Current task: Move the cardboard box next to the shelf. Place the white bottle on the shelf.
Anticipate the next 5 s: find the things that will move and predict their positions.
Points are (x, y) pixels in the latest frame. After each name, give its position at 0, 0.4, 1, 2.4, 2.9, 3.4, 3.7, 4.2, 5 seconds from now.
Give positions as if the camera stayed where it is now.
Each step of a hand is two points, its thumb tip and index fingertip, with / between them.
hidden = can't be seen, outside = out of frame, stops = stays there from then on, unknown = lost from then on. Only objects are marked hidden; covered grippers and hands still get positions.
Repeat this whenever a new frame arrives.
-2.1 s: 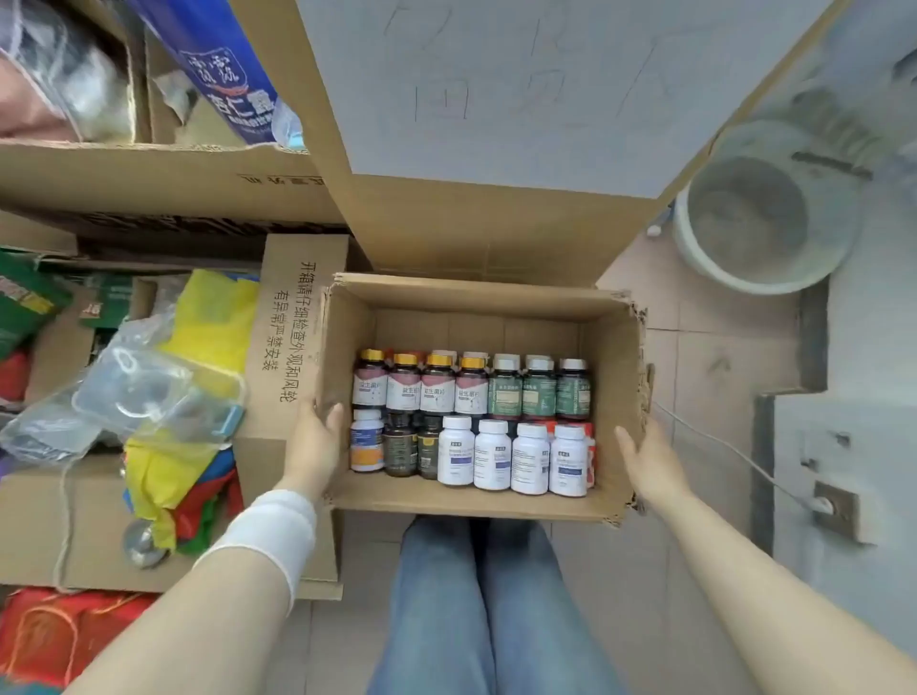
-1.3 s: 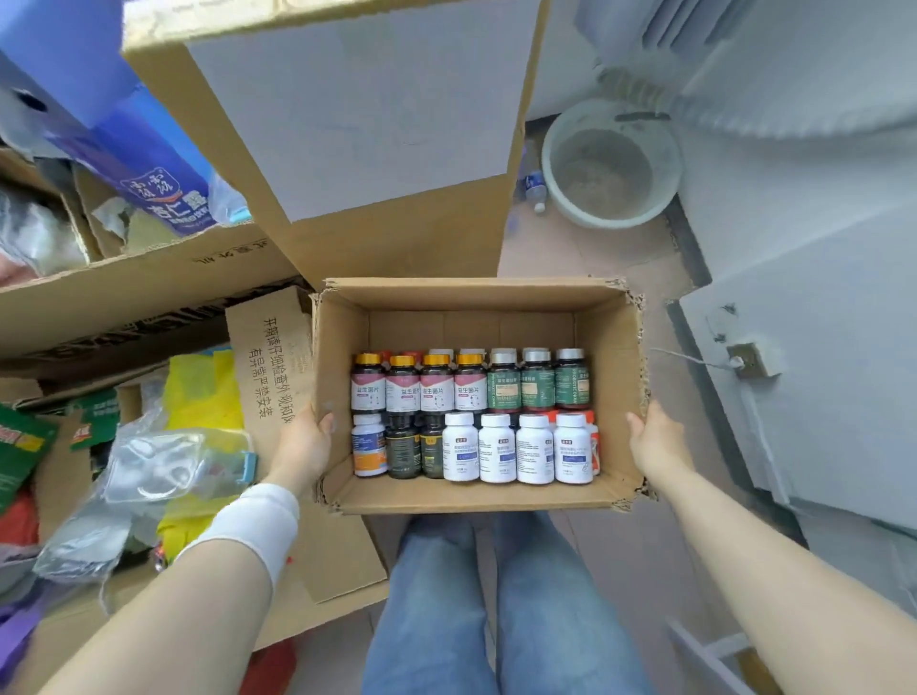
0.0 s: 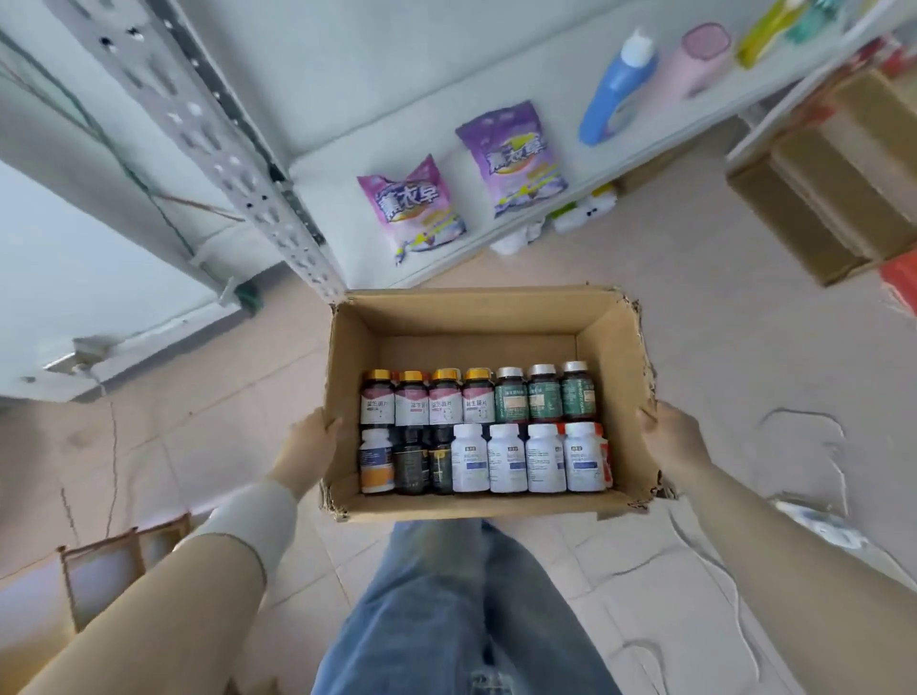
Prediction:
open cardboard box: (487, 404) (650, 319) (841, 240) outside stops
white bottle with blue label: (470, 459) (470, 459) (470, 459) (470, 459) (470, 459) (470, 459) outside outside outside
white bottle with blue label: (507, 459) (507, 459) (507, 459) (507, 459) (507, 459) (507, 459) outside outside outside
left hand: (336, 415)/(329, 426) (526, 259)/(508, 269) (744, 149)/(716, 159) outside outside/(916, 37) outside outside outside outside
right hand: (643, 409)/(642, 419) (808, 376)/(799, 400) outside outside outside outside outside outside outside

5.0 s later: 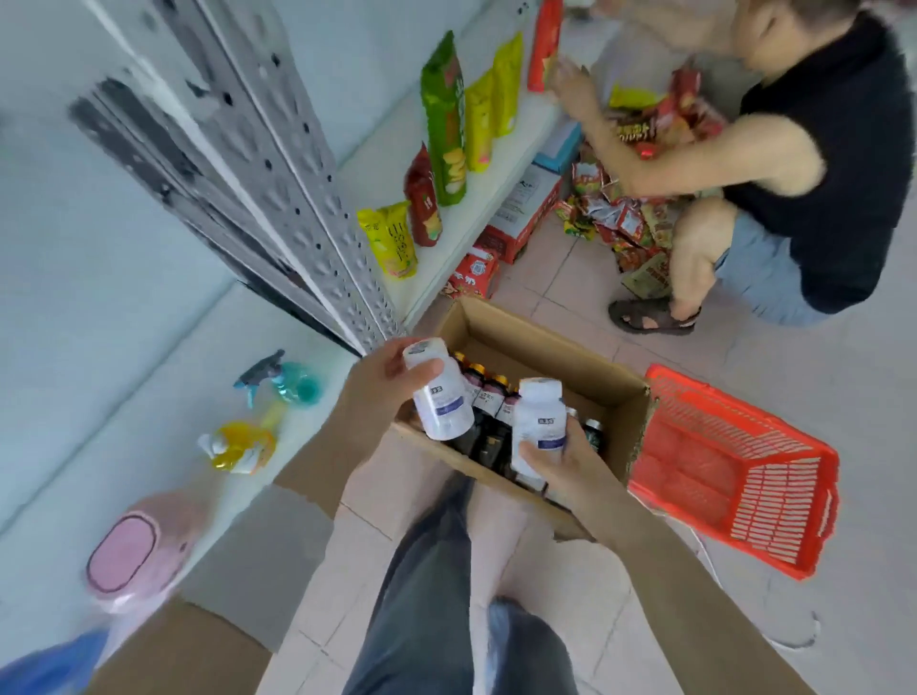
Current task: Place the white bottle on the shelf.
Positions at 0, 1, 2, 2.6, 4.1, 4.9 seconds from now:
white bottle with blue label: (438, 390) hidden outside outside outside outside
white bottle with blue label: (539, 427) hidden outside outside outside outside

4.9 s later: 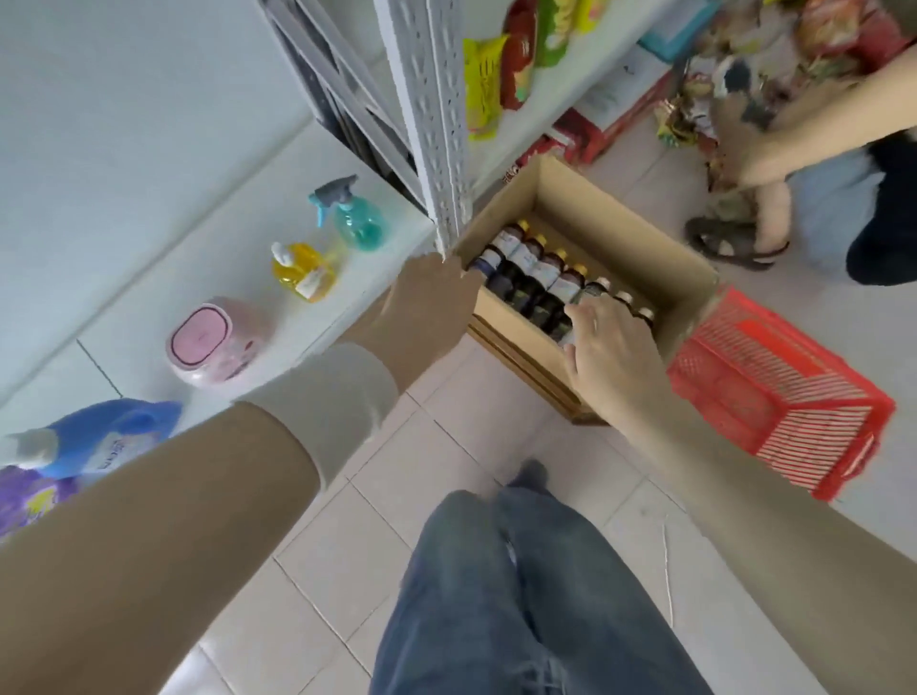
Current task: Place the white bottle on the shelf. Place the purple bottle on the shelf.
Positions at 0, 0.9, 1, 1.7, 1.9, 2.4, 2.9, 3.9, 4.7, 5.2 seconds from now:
white bottle with blue label: hidden (585, 334) (582, 339) (569, 274) (534, 211) hidden hidden outside outside outside
white bottle with blue label: hidden (611, 345) (608, 348) (622, 323) (622, 280) hidden hidden outside outside outside
left hand: (463, 298)/(468, 264) (608, 325)/(585, 311) (609, 332)/(583, 318) (574, 251)/(572, 249) (519, 177)/(533, 183) unknown
right hand: (581, 367)/(585, 331) (601, 349)/(625, 357) (591, 352)/(625, 363) (592, 342)/(602, 333) (581, 305)/(587, 295) outside unknown

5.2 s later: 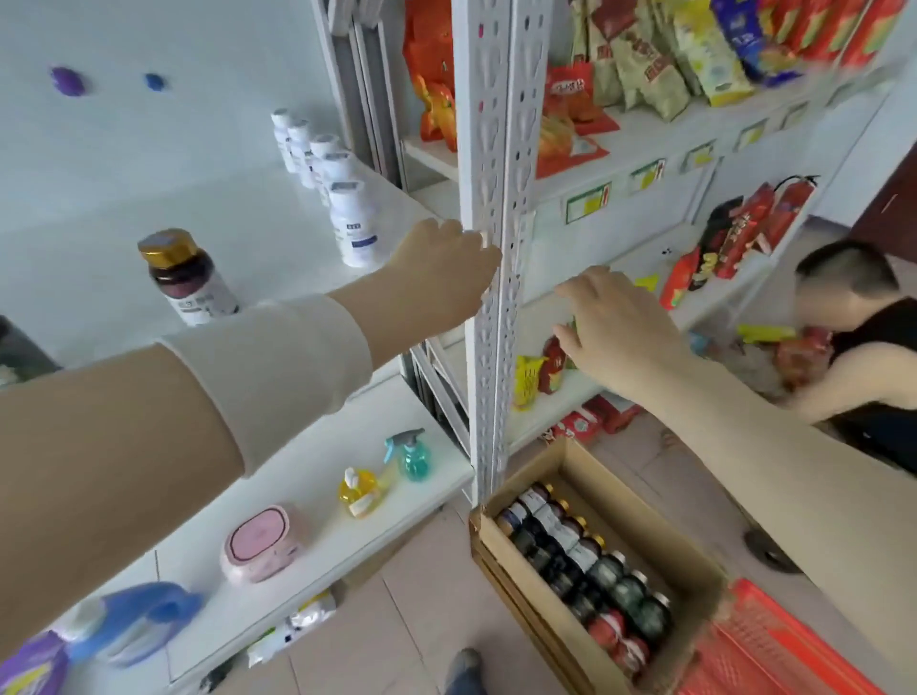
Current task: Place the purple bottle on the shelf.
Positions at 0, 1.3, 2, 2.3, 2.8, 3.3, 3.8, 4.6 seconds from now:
purple-label bottle with gold cap: (569, 533) (566, 541) (573, 528) (565, 536) (564, 522) (529, 550) (274, 581) outside
purple-label bottle with gold cap: (586, 552) (588, 553) (588, 578) (577, 590) (578, 589) (596, 609) (411, 598) (140, 189)
left hand: (479, 285)/(481, 249) (583, 530)/(580, 516) (585, 523)/(585, 512) (579, 529)/(574, 516) (585, 503)/(572, 502) (542, 510)/(533, 518) (272, 534)/(274, 510) outside
right hand: (553, 311)/(562, 278) (571, 576)/(609, 555) (575, 606)/(603, 557) (556, 609)/(597, 573) (560, 578)/(585, 579) (570, 616)/(578, 592) (373, 663)/(386, 567) (128, 240)/(120, 179)

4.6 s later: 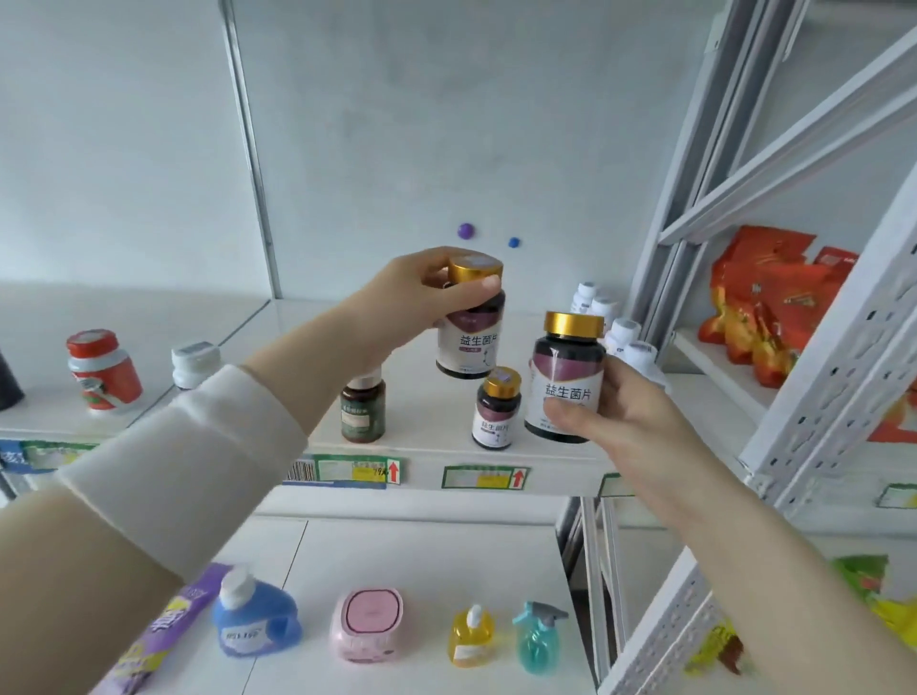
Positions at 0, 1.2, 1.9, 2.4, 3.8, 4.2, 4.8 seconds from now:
purple-label bottle with gold cap: (470, 317) (492, 287) (497, 289) stops
purple-label bottle with gold cap: (565, 377) (503, 320) (505, 321) (503, 309) stops
left hand: (496, 282)/(499, 266) (509, 289)/(502, 277) (516, 291)/(508, 277) (515, 253)/(515, 238) outside outside outside
right hand: (539, 408)/(544, 357) (484, 330)/(497, 308) (489, 334)/(502, 312) (539, 311)/(550, 283) outside outside outside

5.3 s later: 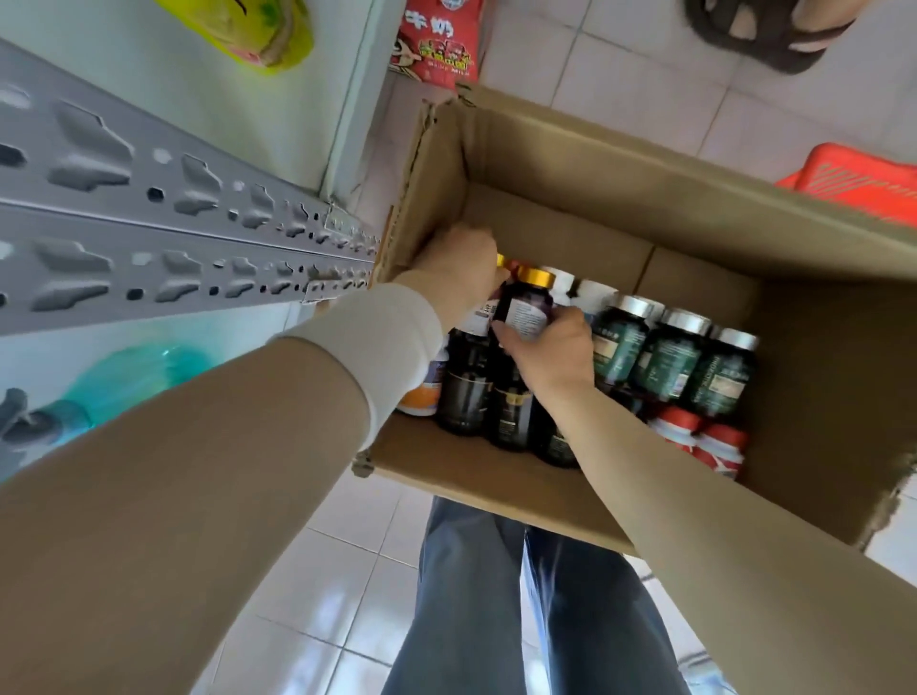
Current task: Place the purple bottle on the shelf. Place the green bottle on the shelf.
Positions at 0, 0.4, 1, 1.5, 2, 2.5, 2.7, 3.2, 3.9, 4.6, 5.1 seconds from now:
purple-label bottle with gold cap: (481, 297) (495, 311) outside hidden hidden hidden hidden hidden hidden hidden hidden
purple-label bottle with gold cap: (526, 308) (574, 329) outside hidden hidden hidden hidden hidden hidden hidden hidden
left hand: (505, 263)/(480, 242) (530, 289)/(496, 256) outside unknown
right hand: (495, 315)/(552, 311) (537, 345)/(581, 324) unknown

